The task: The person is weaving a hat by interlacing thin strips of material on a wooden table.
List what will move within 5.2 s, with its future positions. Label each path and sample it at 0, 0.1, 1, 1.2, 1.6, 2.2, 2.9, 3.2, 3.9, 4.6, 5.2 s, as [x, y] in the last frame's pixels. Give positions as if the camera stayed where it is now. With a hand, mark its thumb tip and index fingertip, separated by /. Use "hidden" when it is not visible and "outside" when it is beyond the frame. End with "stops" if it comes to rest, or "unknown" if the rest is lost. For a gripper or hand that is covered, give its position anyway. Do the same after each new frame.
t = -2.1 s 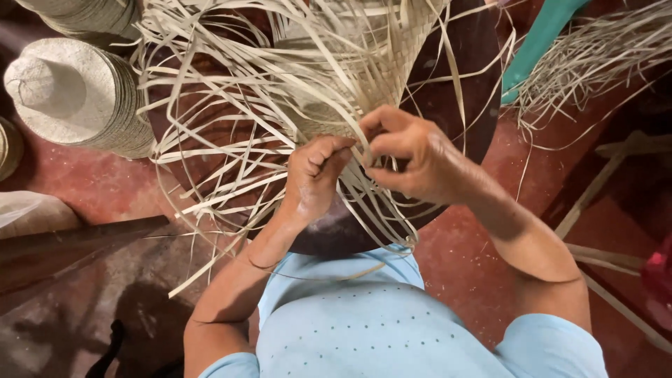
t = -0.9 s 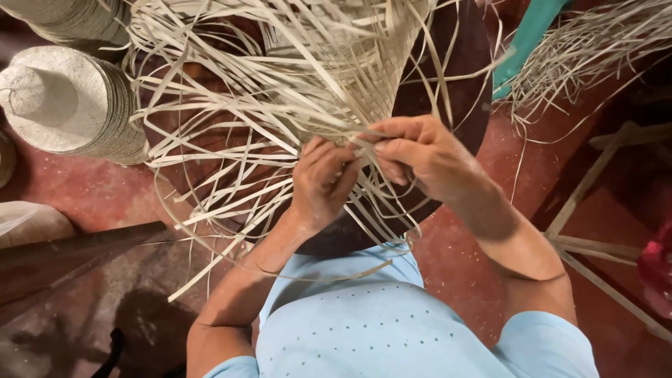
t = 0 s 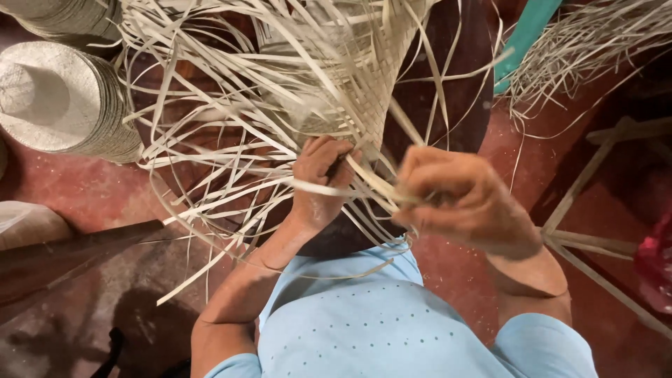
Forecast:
left hand: [359, 151]/[352, 150] [360, 152]/[352, 149] [363, 154]/[354, 157] [362, 152]/[360, 146] [358, 149]/[350, 165] [359, 145]/[355, 152] [361, 147]/[357, 146] [366, 151]/[357, 153] stops
right hand: [388, 207]/[400, 209] [392, 193]/[405, 199] [382, 149]/[364, 132] [365, 149]/[360, 133] [345, 113]/[353, 116] [389, 193]/[409, 190] [377, 170]/[390, 186] [370, 155]/[382, 173] [338, 125]/[345, 124] [470, 129]/[517, 87] [359, 199]/[374, 172]

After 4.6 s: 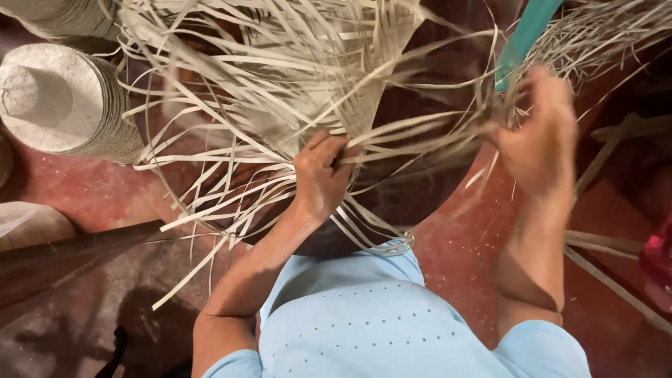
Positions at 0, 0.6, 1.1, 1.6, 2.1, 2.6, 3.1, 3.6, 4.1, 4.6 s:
partly woven straw hat: [320, 73] [318, 74] [323, 75] [321, 73] [300, 70] [314, 75] [312, 70] [314, 71] [314, 73] [305, 73]
left hand: [359, 145]/[352, 152] [356, 147]/[352, 152] [243, 49]/[253, 54] outside [296, 156]/[301, 155] [343, 148]/[340, 151] [340, 144]/[331, 137] [339, 143]/[330, 141] [321, 132]/[321, 171] [366, 244]/[369, 231]
right hand: [469, 128]/[516, 85] [358, 199]/[374, 172] [374, 195]/[375, 197] [367, 203]/[377, 197] [359, 201]/[355, 195] [363, 225]/[358, 217] [360, 147]/[332, 136] [342, 153]/[336, 138] [357, 153]/[360, 155] [332, 166]/[348, 191]

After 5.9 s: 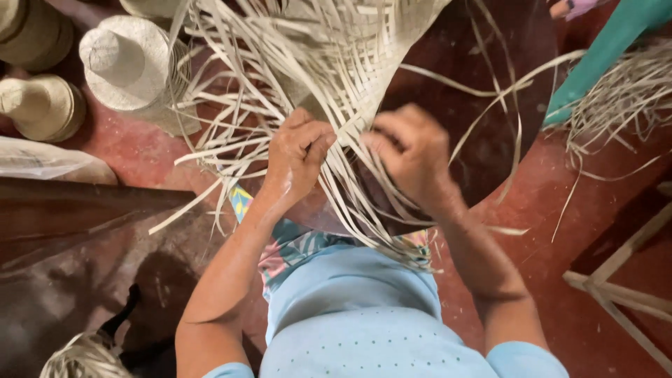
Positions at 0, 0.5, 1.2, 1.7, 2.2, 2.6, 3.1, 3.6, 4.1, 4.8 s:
partly woven straw hat: [338, 61] [322, 57] [324, 57] [321, 63] [324, 65] [324, 65] [324, 62] stops
right hand: [359, 136]/[366, 128] [331, 123]/[325, 127] [334, 139]/[347, 145] [359, 171]/[355, 160] [349, 156]/[347, 154] [347, 159]/[342, 152] [357, 140]/[342, 129] [338, 120]/[328, 115] [342, 160]/[346, 151] [355, 147]/[354, 145]

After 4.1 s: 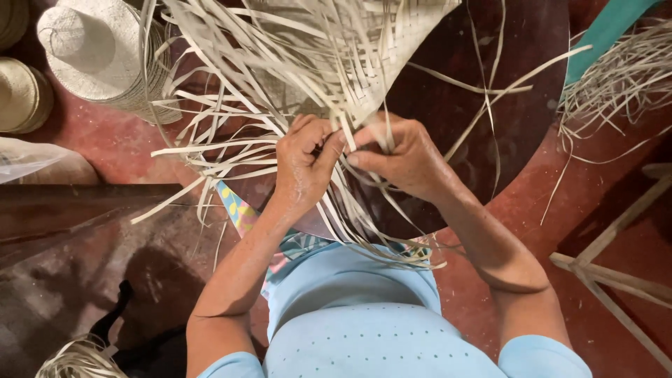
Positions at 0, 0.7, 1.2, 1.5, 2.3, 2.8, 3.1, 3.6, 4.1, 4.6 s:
left hand: [346, 133]/[344, 140] [344, 130]/[338, 144] [349, 135]/[336, 145] [348, 133]/[333, 145] [354, 126]/[340, 145] [350, 126]/[349, 131] [354, 130]/[349, 133] [356, 126]/[349, 133] [356, 123]/[339, 142] [360, 120]/[348, 144]
right hand: [348, 168]/[352, 159] [361, 154]/[359, 151] [370, 131]/[358, 129] [358, 120]/[353, 115] [373, 167]/[384, 163] [364, 152]/[368, 158] [373, 138]/[382, 155] [367, 117]/[365, 104] [351, 109]/[354, 104] [369, 161]/[374, 152]

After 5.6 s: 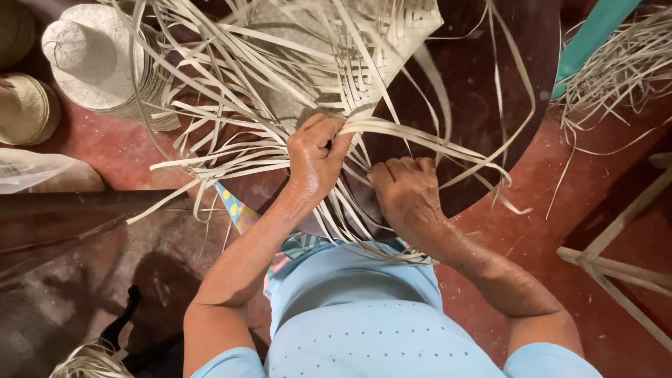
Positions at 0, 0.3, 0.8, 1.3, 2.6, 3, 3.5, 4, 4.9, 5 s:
partly woven straw hat: [326, 67] [327, 69] [331, 67] [329, 67] [320, 66] [318, 68] [319, 70] [319, 68] [311, 66] [309, 66]
left hand: [353, 129]/[349, 133] [341, 109]/[336, 109] [310, 94]/[281, 84] [361, 124]/[346, 135] [356, 114]/[340, 139] [309, 166]/[311, 177] [330, 146]/[313, 133] [319, 147]/[315, 143] [314, 148]/[320, 138] [312, 147]/[318, 139]
right hand: [371, 182]/[378, 177] [367, 186]/[381, 191] [368, 184]/[380, 190] [359, 195]/[372, 179] [341, 170]/[337, 159] [344, 147]/[346, 156] [338, 151]/[349, 145] [331, 150]/[343, 148] [310, 137]/[303, 137] [316, 130]/[305, 133]

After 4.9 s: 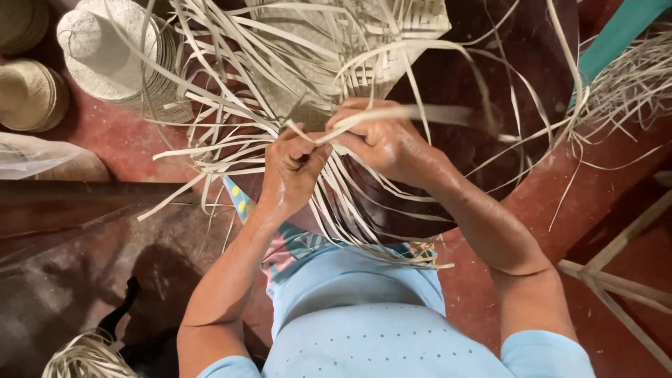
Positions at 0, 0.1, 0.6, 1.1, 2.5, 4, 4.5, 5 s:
left hand: [328, 149]/[336, 139] [327, 148]/[334, 140] [333, 142]/[326, 156] [337, 145]/[342, 148] [339, 138]/[340, 136] [349, 132]/[349, 138] stops
right hand: [328, 138]/[321, 138] [334, 131]/[322, 133] [339, 127]/[320, 130] [352, 133]/[343, 127] [358, 158]/[348, 150] [365, 155]/[361, 154] [370, 138]/[354, 126] [353, 129]/[355, 122]

